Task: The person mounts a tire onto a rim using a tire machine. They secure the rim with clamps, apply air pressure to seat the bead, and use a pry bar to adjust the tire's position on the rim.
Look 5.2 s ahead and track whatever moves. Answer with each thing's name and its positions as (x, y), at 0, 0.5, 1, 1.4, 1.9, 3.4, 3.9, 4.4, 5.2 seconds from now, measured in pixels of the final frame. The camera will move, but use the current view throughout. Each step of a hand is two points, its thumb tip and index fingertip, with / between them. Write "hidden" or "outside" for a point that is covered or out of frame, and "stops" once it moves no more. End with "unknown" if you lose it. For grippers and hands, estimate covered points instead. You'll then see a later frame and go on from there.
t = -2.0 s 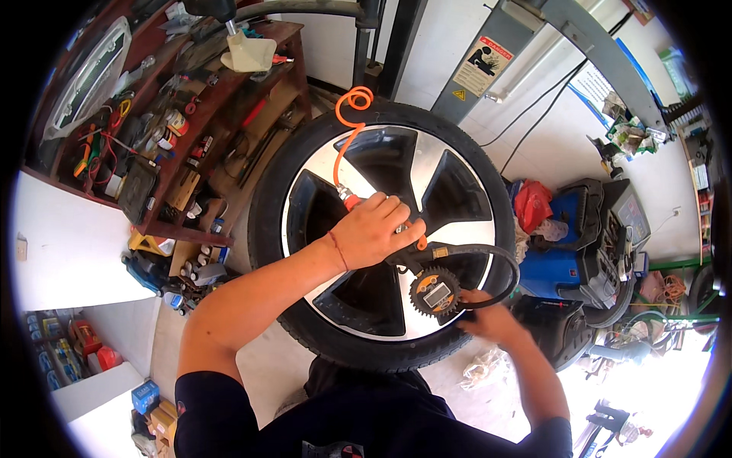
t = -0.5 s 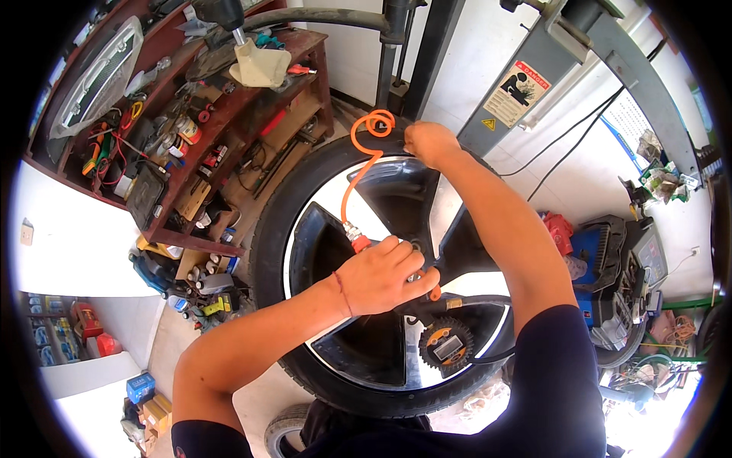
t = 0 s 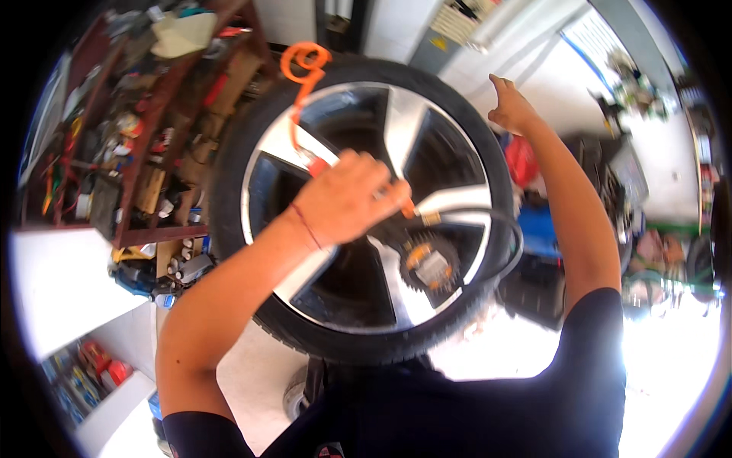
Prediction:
tire inflator gun with digital gauge and black hose: (400, 235) (385, 220) (399, 229) (397, 224) (390, 223) (297, 202) (353, 260) (329, 239) (300, 214)
small red-handled valve core tool: hidden hidden hidden hidden hidden hidden (393, 234) (413, 247) (446, 265)
left hand: (380, 200)/(400, 187) (381, 186)/(424, 177) (389, 200)/(443, 194) (382, 195)/(438, 190) (376, 195)/(432, 191) (331, 169)/(324, 132) (331, 191)/(327, 155) (324, 191)/(322, 156) (320, 179)/(327, 143)
right hand: (493, 108)/(492, 78) (439, 303)/(453, 272) (441, 291)/(448, 277) (441, 291)/(448, 277) (440, 290)/(446, 278) (467, 308)/(477, 294) (389, 244)/(388, 247) (411, 254)/(413, 254) (440, 270)/(439, 268)

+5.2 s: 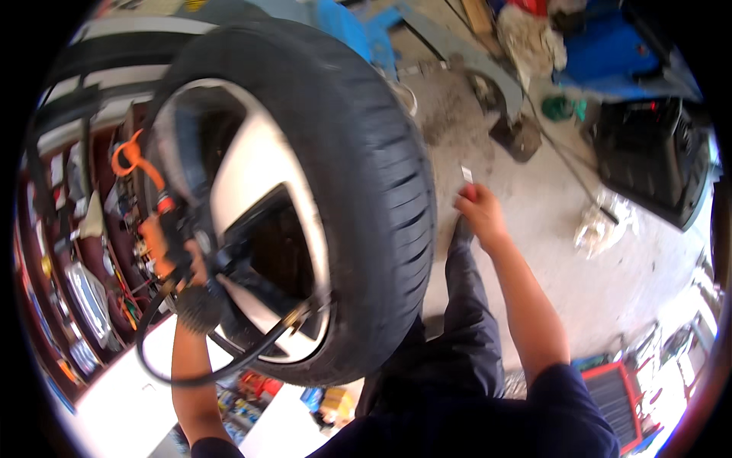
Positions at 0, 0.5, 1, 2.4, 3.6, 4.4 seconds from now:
tire inflator gun with digital gauge and black hose: (185, 275) (194, 273) (194, 273) (194, 273) (164, 288) (172, 277)
small red-handled valve core tool: (469, 187) outside (203, 437) hidden (307, 287) hidden
left hand: (186, 234)/(163, 211) (198, 396)/(183, 382) (167, 433)/(184, 434) (341, 372)/(342, 366) (324, 279)/(325, 277) (331, 270)/(328, 267)
right hand: (458, 202)/(462, 195) (280, 454)/(283, 438) (232, 456)/(238, 440) (297, 449)/(280, 430) (256, 267)/(215, 229) (273, 317)/(275, 291)

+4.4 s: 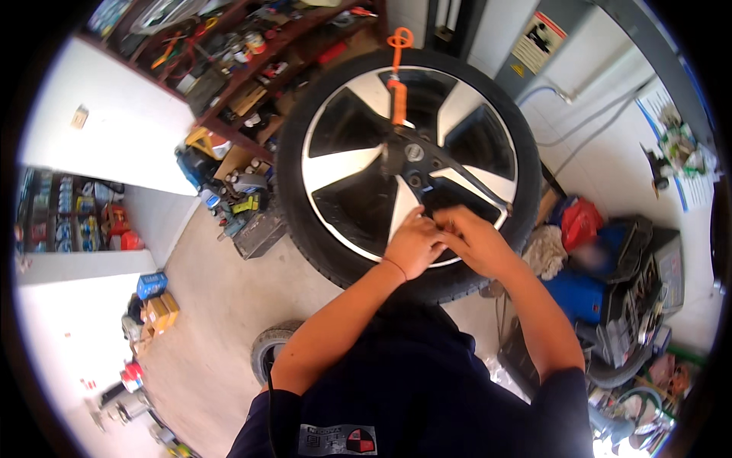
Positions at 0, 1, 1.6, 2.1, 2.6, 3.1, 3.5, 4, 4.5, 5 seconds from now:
small red-handled valve core tool: hidden hidden hidden hidden (443, 226) (445, 227) (447, 225) (536, 253) (431, 256) (432, 242)
left hand: (444, 244)/(442, 241) (448, 245)/(446, 241) (444, 240)/(441, 241) (441, 241)/(437, 239) (443, 244)/(440, 239) (441, 244)/(439, 240) (440, 243)/(438, 239) (441, 249)/(436, 245) (416, 230)/(410, 226) (417, 243)/(399, 240)
right hand: (435, 235)/(448, 228) (442, 237)/(455, 227) (442, 233)/(450, 216) (442, 232)/(446, 218) (445, 234)/(443, 222) (444, 233)/(445, 222) (441, 234)/(445, 225) (522, 251)/(527, 237) (424, 257)/(424, 262) (452, 225)/(460, 229)

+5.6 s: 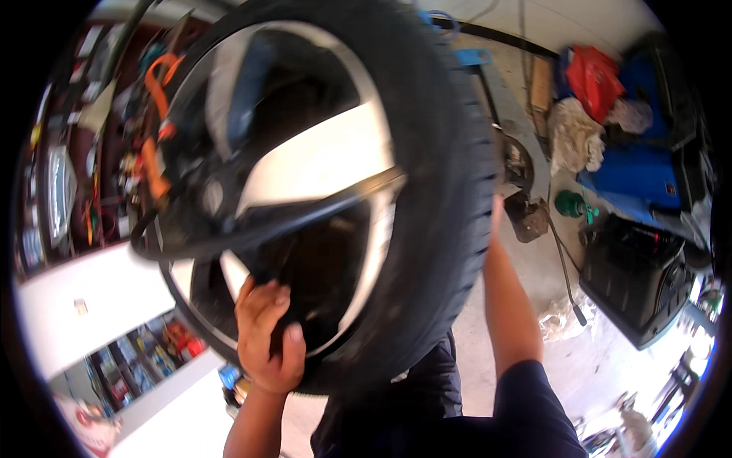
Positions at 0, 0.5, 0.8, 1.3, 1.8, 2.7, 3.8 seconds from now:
tire inflator gun with digital gauge and black hose: (172, 218) (172, 218) (172, 218) (172, 218) (172, 218) (188, 197) (194, 290)
wooden-handled lubricant brush: (463, 216) (502, 352) (434, 354) (540, 230) (447, 151) hidden hidden
left hand: (287, 327)/(283, 305) (220, 346)/(223, 339) (228, 352)/(228, 344) (229, 346)/(233, 336) (205, 337)/(205, 325) (190, 151)/(194, 131) (181, 255)/(179, 229)
right hand: (472, 184)/(474, 174) (562, 413)/(553, 380) (494, 418)/(494, 387) (558, 234)/(557, 224) (441, 160)/(443, 154) (407, 182)/(421, 149) (412, 271)/(449, 285)

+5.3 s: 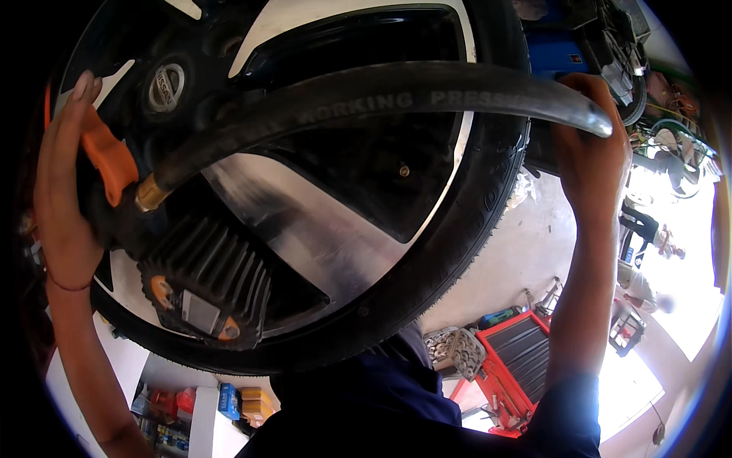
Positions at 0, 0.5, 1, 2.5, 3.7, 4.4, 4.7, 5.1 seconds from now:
tire inflator gun with digital gauge and black hose: (135, 223) (131, 252) (118, 270) (106, 298) (80, 190) (78, 213) stops
left hand: (105, 166)/(95, 87) (106, 178)/(90, 101) (86, 198)/(101, 135) (73, 228)/(76, 181) unknown
right hand: (555, 101)/(565, 85) (528, 117)/(533, 108) (438, 129)/(451, 116) (434, 128)/(445, 114) (407, 138)/(430, 141) stops

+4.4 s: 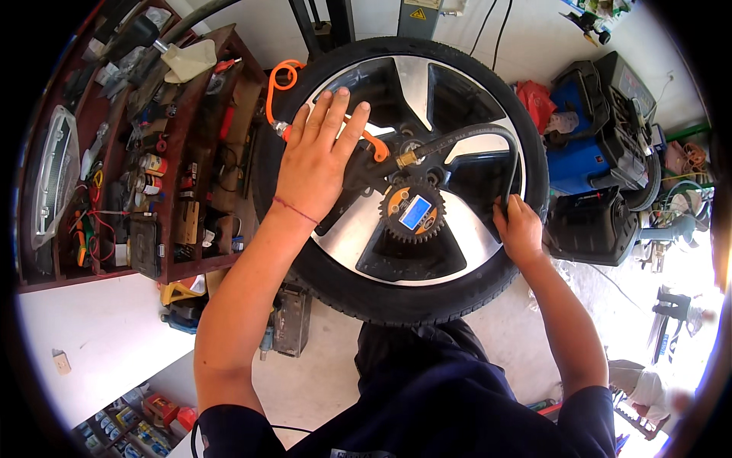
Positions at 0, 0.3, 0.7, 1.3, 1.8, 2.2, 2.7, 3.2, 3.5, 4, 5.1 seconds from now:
tire inflator gun with digital gauge and black hose: (377, 173) (378, 175) (378, 175) (374, 177) (372, 176) (367, 166) (308, 35) outside outside outside hidden
left hand: (329, 146)/(366, 104) (330, 145)/(368, 104) (331, 147)/(366, 106) (328, 148)/(364, 108) (331, 153)/(363, 111) (325, 156)/(353, 114) (300, 47)/(291, 22) outside outside outside (309, 143)/(291, 117)
right hand: (496, 206)/(506, 208) (496, 207)/(505, 208) (495, 208)/(505, 209) (495, 208)/(503, 208) (494, 211)/(502, 209) (493, 201)/(501, 199) (574, 107)/(585, 92) (469, 263)/(487, 260) (462, 261)/(480, 255) (461, 255)/(482, 250) (499, 245)/(510, 229)

